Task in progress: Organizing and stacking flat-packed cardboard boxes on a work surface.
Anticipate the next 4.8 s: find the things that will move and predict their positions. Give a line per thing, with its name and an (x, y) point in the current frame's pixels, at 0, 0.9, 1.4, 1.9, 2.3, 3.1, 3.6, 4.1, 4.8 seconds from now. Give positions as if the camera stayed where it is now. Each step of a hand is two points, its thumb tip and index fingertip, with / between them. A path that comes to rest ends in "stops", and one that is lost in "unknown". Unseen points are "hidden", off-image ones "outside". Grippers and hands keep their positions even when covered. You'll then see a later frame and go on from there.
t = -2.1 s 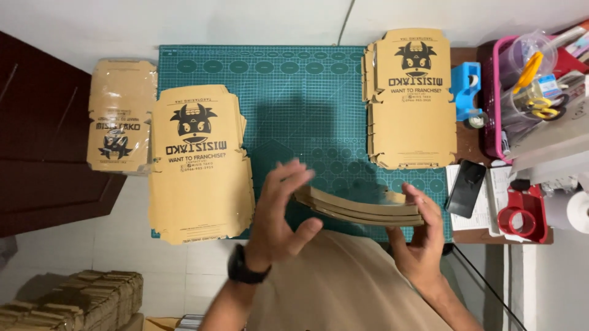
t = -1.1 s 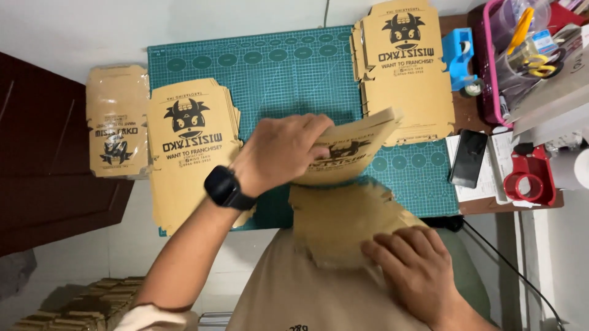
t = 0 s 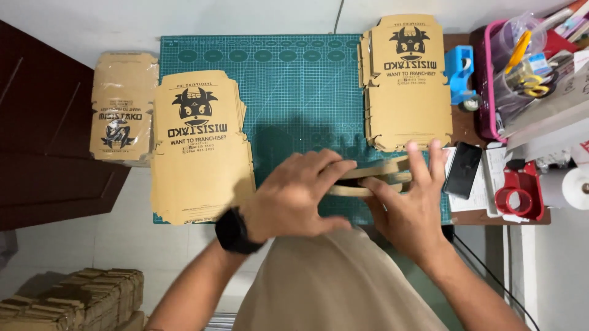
stack of flat printed cardboard box blanks: (364, 178) (351, 173) (334, 178) (405, 173) (382, 197) (359, 216) (348, 217) (356, 227) (408, 230)
left hand: (348, 220)/(353, 163) (317, 184)/(295, 156) (318, 195)/(293, 162) (272, 168)/(259, 138) (267, 161)/(274, 138) (315, 169)/(291, 147) (306, 167)/(308, 151) (296, 174)/(296, 166) (409, 203)/(357, 187)
right hand: (368, 188)/(367, 179) (383, 179)/(402, 142) (330, 188)/(339, 172) (529, 174)/(525, 145) (499, 205)/(486, 175) (450, 197)/(434, 147) (415, 186)/(366, 137) (447, 205)/(417, 160) (439, 219)/(403, 160)

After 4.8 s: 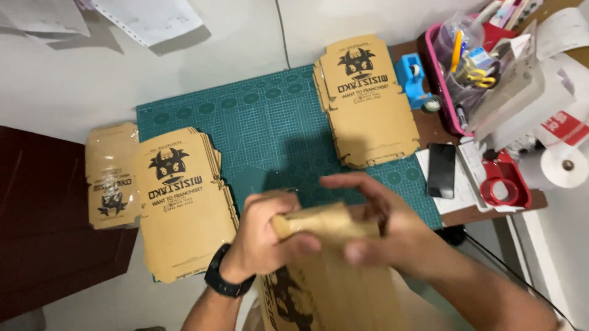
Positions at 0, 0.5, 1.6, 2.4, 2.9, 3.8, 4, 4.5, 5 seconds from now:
stack of flat printed cardboard box blanks: (331, 268) (287, 287) outside (282, 311) (286, 293) (281, 279) (278, 281) (281, 282) (290, 281)
left hand: (320, 244)/(288, 231) (258, 282)/(260, 249) (222, 330)/(247, 277) (239, 317)/(278, 235) (240, 297)/(280, 225) (240, 273)/(280, 206) (237, 277)/(279, 207) (241, 279)/(281, 210) (242, 275)/(282, 206)
right hand: (349, 255)/(325, 198) (351, 300)/(324, 249) outside/(310, 294) outside/(341, 295) outside/(341, 279) (343, 320)/(339, 272) (335, 328)/(346, 268) (335, 330)/(345, 266) (348, 285)/(346, 263)

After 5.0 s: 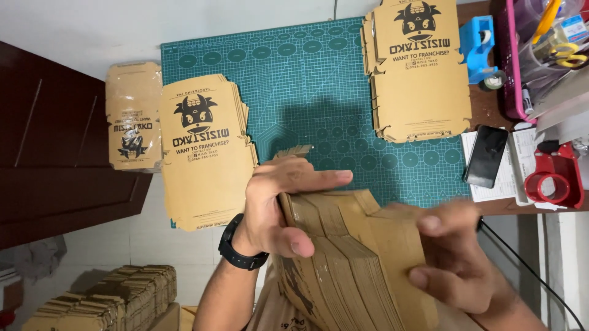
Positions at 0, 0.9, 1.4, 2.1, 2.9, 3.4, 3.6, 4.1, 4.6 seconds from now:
right hand: (413, 274)/(416, 251) (405, 315)/(408, 256) (409, 320)/(408, 268) (402, 323)/(412, 265) outside/(414, 267) (404, 318)/(414, 262) (406, 312)/(414, 260) (389, 327)/(405, 270) (399, 321)/(406, 270)

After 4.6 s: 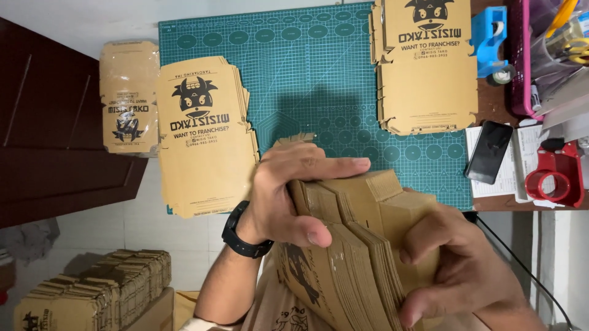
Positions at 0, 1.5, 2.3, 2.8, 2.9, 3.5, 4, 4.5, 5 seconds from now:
stack of flat printed cardboard box blanks: (353, 248) (360, 232) (360, 226) (356, 227) stops
left hand: (323, 243)/(360, 163) (343, 191)/(366, 140) (341, 180)/(364, 135) (356, 171)/(369, 135) (356, 176)/(370, 136) (344, 184)/(363, 138) (349, 183)/(364, 133) (346, 184)/(362, 133) (342, 184)/(360, 129)
right hand: (408, 318)/(416, 266) (409, 271)/(410, 230) (405, 237)/(416, 196) (406, 240)/(398, 217) (400, 268)/(399, 220) (390, 257)/(395, 221) (390, 272)/(387, 222) (388, 259)/(389, 220) (392, 231)/(407, 190)

